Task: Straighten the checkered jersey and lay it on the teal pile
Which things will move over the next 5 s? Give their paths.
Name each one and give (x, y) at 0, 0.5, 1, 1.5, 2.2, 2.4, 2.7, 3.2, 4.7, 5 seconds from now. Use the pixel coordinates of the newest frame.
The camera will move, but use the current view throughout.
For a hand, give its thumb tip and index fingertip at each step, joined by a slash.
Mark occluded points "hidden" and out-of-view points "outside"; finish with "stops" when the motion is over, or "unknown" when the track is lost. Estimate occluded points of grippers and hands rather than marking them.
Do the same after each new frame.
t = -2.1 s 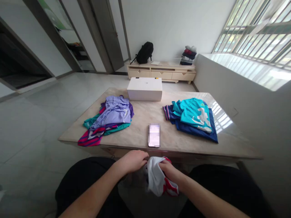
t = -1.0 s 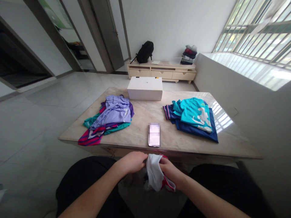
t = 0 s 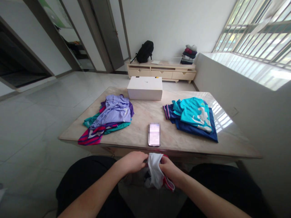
red and white checkered jersey: (157, 172) (156, 170) (160, 165) (158, 170) (156, 172) (154, 171) (155, 171) (155, 165) (157, 167) (154, 177)
left hand: (147, 165)/(148, 163) (148, 162)/(144, 164) (165, 177)/(159, 161) (153, 162)/(157, 159) (150, 170)/(148, 172) (147, 164)/(148, 165) (137, 156)/(142, 157) (132, 147)/(137, 149) (150, 162)/(136, 168) (161, 165)/(151, 173)
right hand: (151, 167)/(149, 161) (154, 164)/(152, 158) (157, 157)/(157, 157) (157, 153)/(154, 159) (165, 159)/(162, 158) (171, 155)/(167, 155) (178, 153)/(172, 153) (175, 149)/(173, 151) (173, 164)/(176, 161) (156, 172)/(157, 169)

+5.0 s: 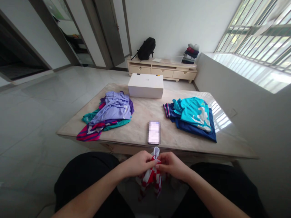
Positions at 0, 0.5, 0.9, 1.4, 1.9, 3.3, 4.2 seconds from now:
red and white checkered jersey: (153, 174) (151, 172) (151, 172) (153, 176) (152, 173) (163, 167) (173, 200)
left hand: (160, 163)/(150, 170) (153, 161)/(149, 167) (152, 164)/(148, 166) (151, 176)/(148, 180) (153, 164)/(151, 165) (154, 158)/(155, 161) (152, 206)/(146, 198)
right hand: (156, 170)/(156, 166) (153, 159)/(152, 166) (152, 166)/(149, 171) (156, 180)/(151, 167) (158, 163)/(156, 163) (170, 154)/(168, 153) (220, 211)/(210, 198)

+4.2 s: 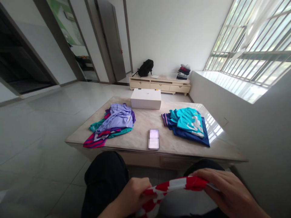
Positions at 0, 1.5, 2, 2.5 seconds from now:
red and white checkered jersey: (170, 188) (183, 138) (179, 138) (178, 140)
left hand: (154, 199)/(149, 196) (155, 139)/(158, 141) (174, 162)/(178, 154) (168, 156)/(174, 156)
right hand: (202, 185)/(195, 175) (200, 114)/(199, 115) (195, 155)/(195, 158) (203, 152)/(203, 153)

